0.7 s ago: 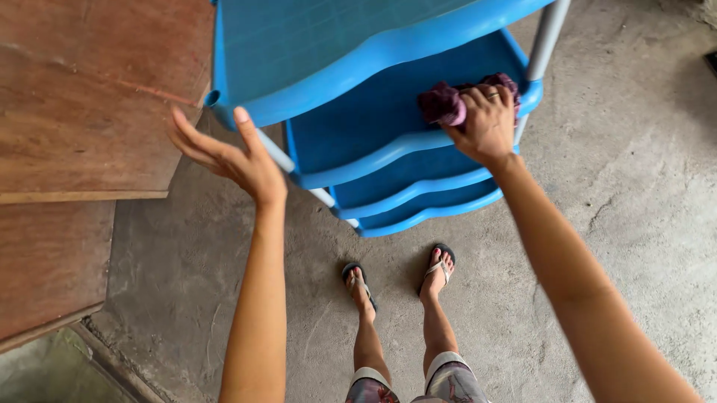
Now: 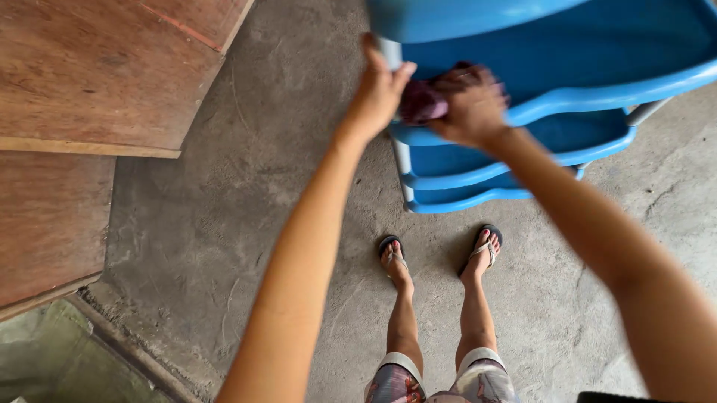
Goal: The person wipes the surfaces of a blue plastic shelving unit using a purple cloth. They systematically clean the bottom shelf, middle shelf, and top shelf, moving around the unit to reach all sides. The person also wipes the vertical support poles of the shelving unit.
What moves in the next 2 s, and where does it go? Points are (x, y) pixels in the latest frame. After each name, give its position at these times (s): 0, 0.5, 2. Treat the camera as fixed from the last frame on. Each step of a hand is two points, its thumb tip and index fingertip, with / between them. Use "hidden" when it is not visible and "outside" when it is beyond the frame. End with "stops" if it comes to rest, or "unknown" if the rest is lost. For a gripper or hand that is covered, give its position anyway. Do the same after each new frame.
purple cloth: (448, 93) (508, 80) (518, 95)
right hand: (433, 122)/(430, 90) (480, 103)/(492, 89) (496, 116)/(505, 103)

